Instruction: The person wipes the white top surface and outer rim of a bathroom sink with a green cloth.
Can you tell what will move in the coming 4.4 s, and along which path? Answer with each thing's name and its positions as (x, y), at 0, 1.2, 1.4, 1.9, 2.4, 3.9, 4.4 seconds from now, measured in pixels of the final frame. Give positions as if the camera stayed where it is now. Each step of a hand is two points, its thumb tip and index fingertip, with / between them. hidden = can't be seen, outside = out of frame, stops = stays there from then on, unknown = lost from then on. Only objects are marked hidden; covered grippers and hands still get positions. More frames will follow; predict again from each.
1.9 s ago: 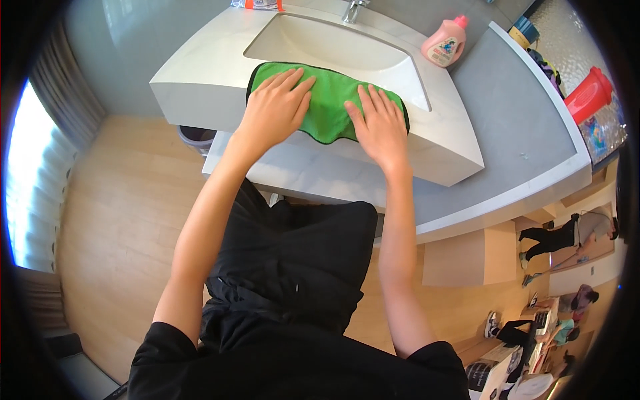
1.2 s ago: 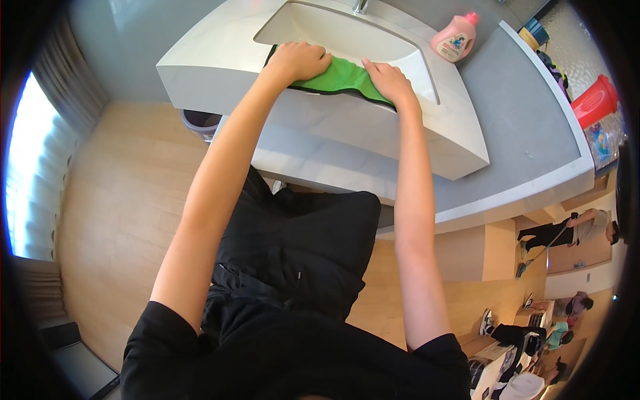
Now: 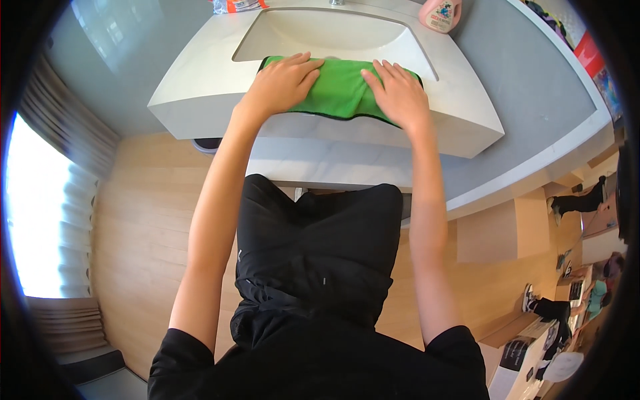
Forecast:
green cloth with black trim: (339, 88) (327, 87) (308, 83) (309, 65) (311, 73) (323, 70) (325, 85)
left hand: (313, 70)/(320, 60) (305, 85)/(302, 65) (277, 75)/(276, 60) (281, 53)/(274, 62) (277, 65)/(278, 61) (297, 65)/(298, 57) (302, 94)/(301, 71)
right hand: (365, 74)/(379, 63) (354, 80)/(367, 65) (334, 69)/(349, 62) (336, 54)/(345, 60) (342, 70)/(349, 60) (351, 67)/(359, 75) (353, 96)/(364, 76)

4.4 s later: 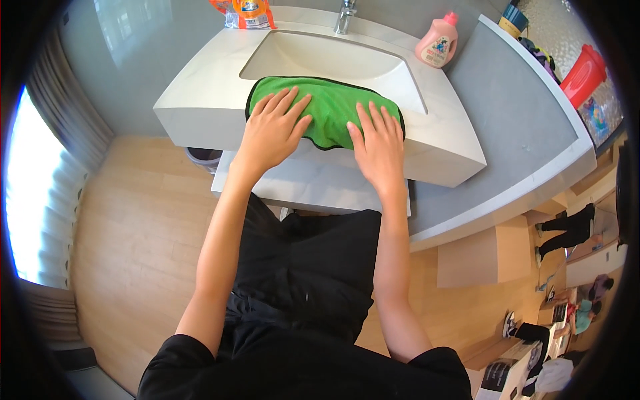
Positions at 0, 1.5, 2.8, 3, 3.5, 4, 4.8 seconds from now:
green cloth with black trim: (327, 111) (334, 99) (337, 90) (337, 94) (336, 110) (334, 112) (334, 95)
left hand: (305, 116)/(306, 94) (316, 99)/(314, 84) (324, 82)/(311, 91) (320, 88)/(311, 91) (314, 111)/(316, 92) (317, 107)/(317, 88) (313, 85)/(305, 91)
right hand: (351, 123)/(363, 106) (359, 102)/(363, 97) (356, 85)/(364, 99) (361, 90)/(366, 101) (363, 118)/(371, 102) (349, 113)/(368, 96) (361, 90)/(366, 101)

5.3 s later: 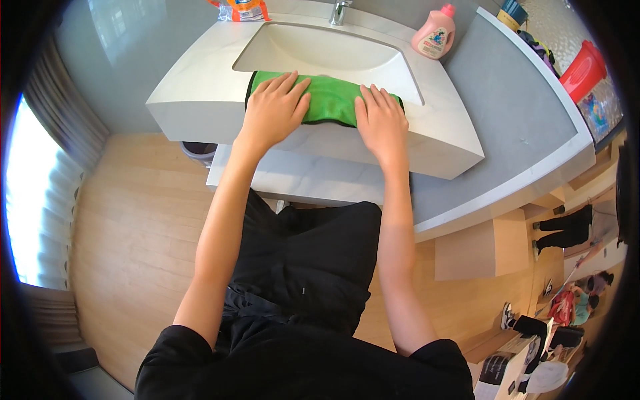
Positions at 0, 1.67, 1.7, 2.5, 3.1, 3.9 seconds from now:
left hand: (305, 97)/(306, 78) (312, 93)/(310, 75) (312, 95)/(310, 77) (314, 86)/(307, 80) (311, 81)/(302, 83) (309, 116)/(306, 94)
right hand: (359, 101)/(366, 89) (362, 95)/(365, 89) (363, 98)/(366, 89) (350, 89)/(361, 81) (354, 83)/(357, 94) (348, 121)/(363, 103)

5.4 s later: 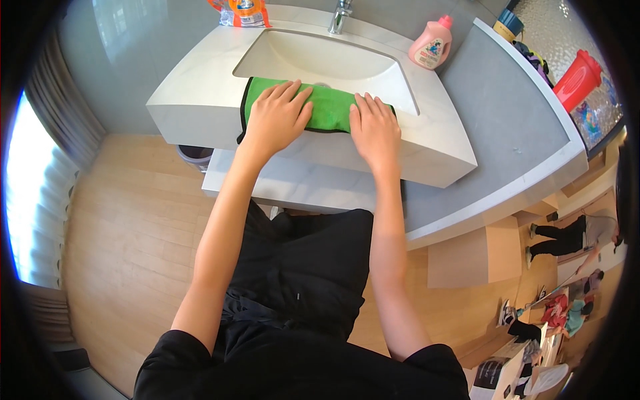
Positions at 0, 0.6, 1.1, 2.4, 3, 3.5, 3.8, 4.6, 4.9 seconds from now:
green cloth with black trim: (324, 108) (322, 112) (325, 97) (319, 115) (324, 94) (324, 106) (322, 119) (326, 101) (335, 105)
left hand: (307, 106)/(308, 86) (308, 114)/(312, 93) (318, 86)/(307, 88) (299, 121)/(302, 101) (304, 88)/(308, 86) (305, 102)/(308, 83) (302, 135)/(307, 110) (319, 93)/(316, 86) (321, 95)/(315, 86)
right hand: (355, 108)/(360, 99) (346, 115)/(363, 104) (347, 87)/(357, 101) (346, 133)/(361, 115) (347, 87)/(356, 98) (354, 105)/(360, 95) (352, 139)/(366, 121) (356, 93)/(364, 99) (364, 96)/(366, 103)

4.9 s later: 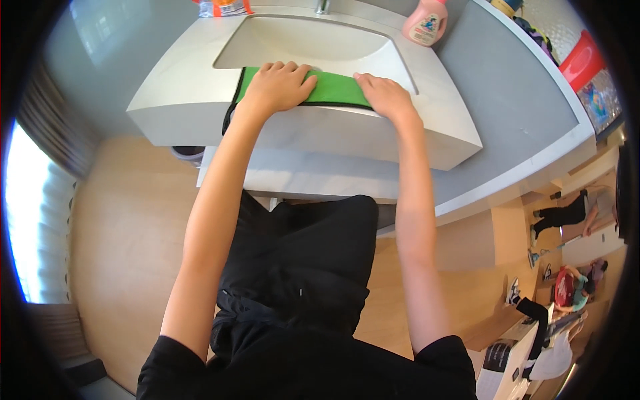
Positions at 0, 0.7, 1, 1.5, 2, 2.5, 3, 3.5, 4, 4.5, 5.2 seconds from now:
green cloth with black trim: (326, 88) (407, 108) (402, 109) (259, 90) (205, 92) (243, 88) (332, 98) (332, 87) (329, 97) (322, 108) (321, 93)
left hand: (310, 79)/(303, 70) (418, 108)/(408, 89) (407, 110)/(397, 88) (233, 83)/(234, 69) (178, 93)/(182, 78) (217, 81)/(225, 63) (326, 84)/(320, 71) (321, 63)/(308, 71) (312, 86)/(308, 71) (303, 128)/(304, 98) (307, 71)/(296, 73)
right hand: (357, 77)/(360, 84) (444, 111)/(444, 100) (436, 105)/(440, 95) (282, 79)/(295, 64) (220, 86)/(234, 67) (262, 80)/(281, 64) (365, 102)/(374, 86) (356, 72)/(364, 80) (356, 80)/(356, 85) (348, 114)/(358, 96) (342, 75)/(351, 80)

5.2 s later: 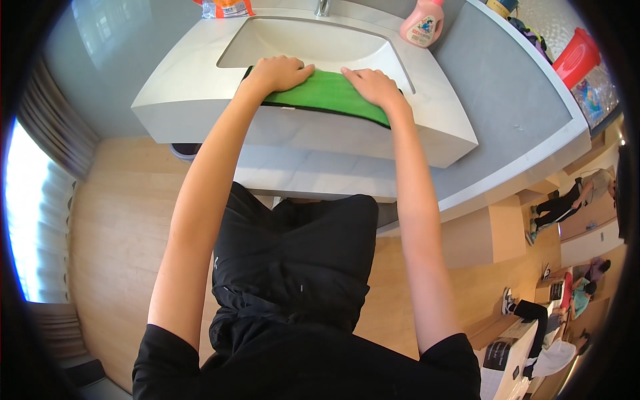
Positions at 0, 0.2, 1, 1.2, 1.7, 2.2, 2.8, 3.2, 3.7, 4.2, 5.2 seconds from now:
green cloth with black trim: (322, 93) (325, 90) (324, 103) (327, 100) (325, 85) (324, 96) (318, 107) (344, 111) (404, 119) (289, 102) (356, 138)
left hand: (309, 71)/(299, 73) (309, 70)/(299, 75) (301, 103)/(299, 83) (307, 93)/(305, 73) (312, 63)/(299, 69) (301, 85)/(298, 73) (288, 127)/(294, 95) (332, 125)/(336, 95) (392, 131)/(402, 110) (251, 107)/(254, 85) (326, 151)/(340, 132)
right hand: (343, 76)/(351, 81) (354, 71)/(357, 79) (359, 99)/(363, 87) (355, 90)/(362, 78) (350, 69)/(353, 75) (358, 79)/(359, 84) (352, 121)/(362, 101) (375, 118)/(379, 101) (445, 130)/(446, 117) (327, 111)/(335, 91) (392, 148)/(402, 138)

